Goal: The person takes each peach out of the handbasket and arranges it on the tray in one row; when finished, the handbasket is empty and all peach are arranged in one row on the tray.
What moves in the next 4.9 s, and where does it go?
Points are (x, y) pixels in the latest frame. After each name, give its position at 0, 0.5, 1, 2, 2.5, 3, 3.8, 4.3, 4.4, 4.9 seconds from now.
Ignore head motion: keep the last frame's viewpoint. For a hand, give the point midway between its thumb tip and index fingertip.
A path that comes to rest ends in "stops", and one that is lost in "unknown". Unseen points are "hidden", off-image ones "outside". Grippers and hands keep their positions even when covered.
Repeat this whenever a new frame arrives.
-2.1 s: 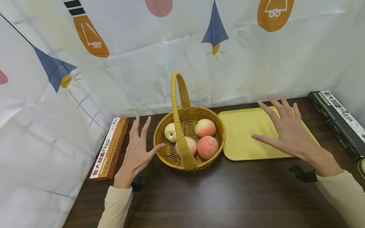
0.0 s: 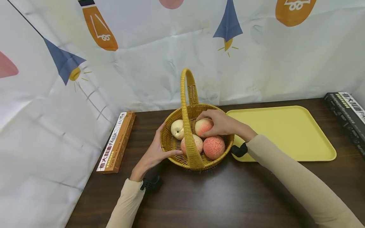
pink and cream peach: (204, 127) (229, 112) (259, 115) (247, 129) (246, 132) (243, 131) stops
right hand: (194, 129) (218, 112) (249, 115) (236, 130) (237, 136) (236, 131) (236, 130) (236, 129) (236, 129) (236, 123)

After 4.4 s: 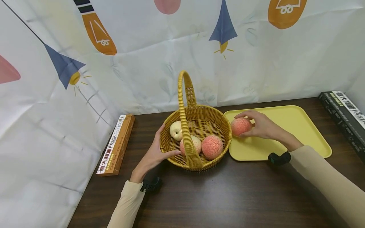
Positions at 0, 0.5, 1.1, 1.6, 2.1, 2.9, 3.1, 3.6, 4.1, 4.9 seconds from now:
pink peach: (212, 147) (212, 147) (212, 147) (212, 147) (211, 143) (213, 132) (228, 120) (273, 110) (271, 121) (262, 126)
right hand: (234, 129) (233, 123) (205, 130) (200, 148) (200, 147) (204, 134) (219, 122) (264, 111) (263, 123) (254, 127)

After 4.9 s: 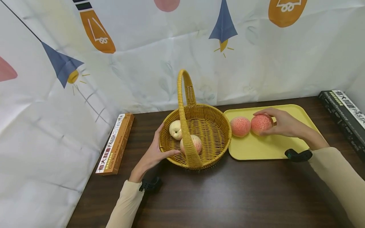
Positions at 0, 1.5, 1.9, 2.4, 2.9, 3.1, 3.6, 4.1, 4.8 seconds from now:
pink and cream peach: (191, 145) (191, 145) (191, 145) (191, 146) (191, 147) (192, 146) (200, 140) (200, 136) (240, 112)
right hand: (254, 126) (245, 115) (200, 129) (179, 151) (179, 155) (182, 152) (190, 139) (190, 140) (230, 113)

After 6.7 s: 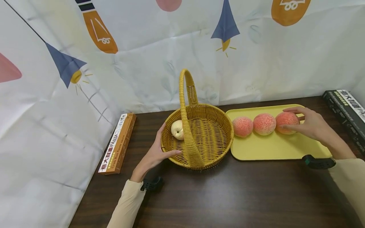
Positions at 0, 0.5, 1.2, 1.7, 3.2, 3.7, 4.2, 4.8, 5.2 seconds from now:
pale cream peach with pink blush: (180, 130) (180, 130) (180, 130) (180, 130) (180, 142) (187, 141) (243, 107) (324, 113) (318, 119)
right hand: (280, 120) (282, 111) (195, 106) (175, 121) (172, 148) (179, 144) (236, 110) (317, 111) (309, 118)

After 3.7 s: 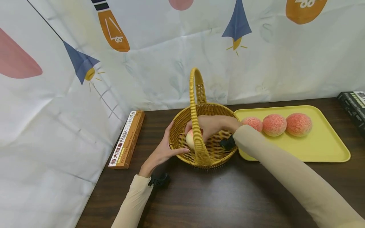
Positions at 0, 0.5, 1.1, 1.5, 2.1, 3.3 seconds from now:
pale cream peach with pink blush: (195, 139) (253, 107) (339, 115) (331, 121) (327, 123) (321, 125)
right hand: (187, 142) (246, 109) (331, 112) (323, 120) (319, 123) (313, 126)

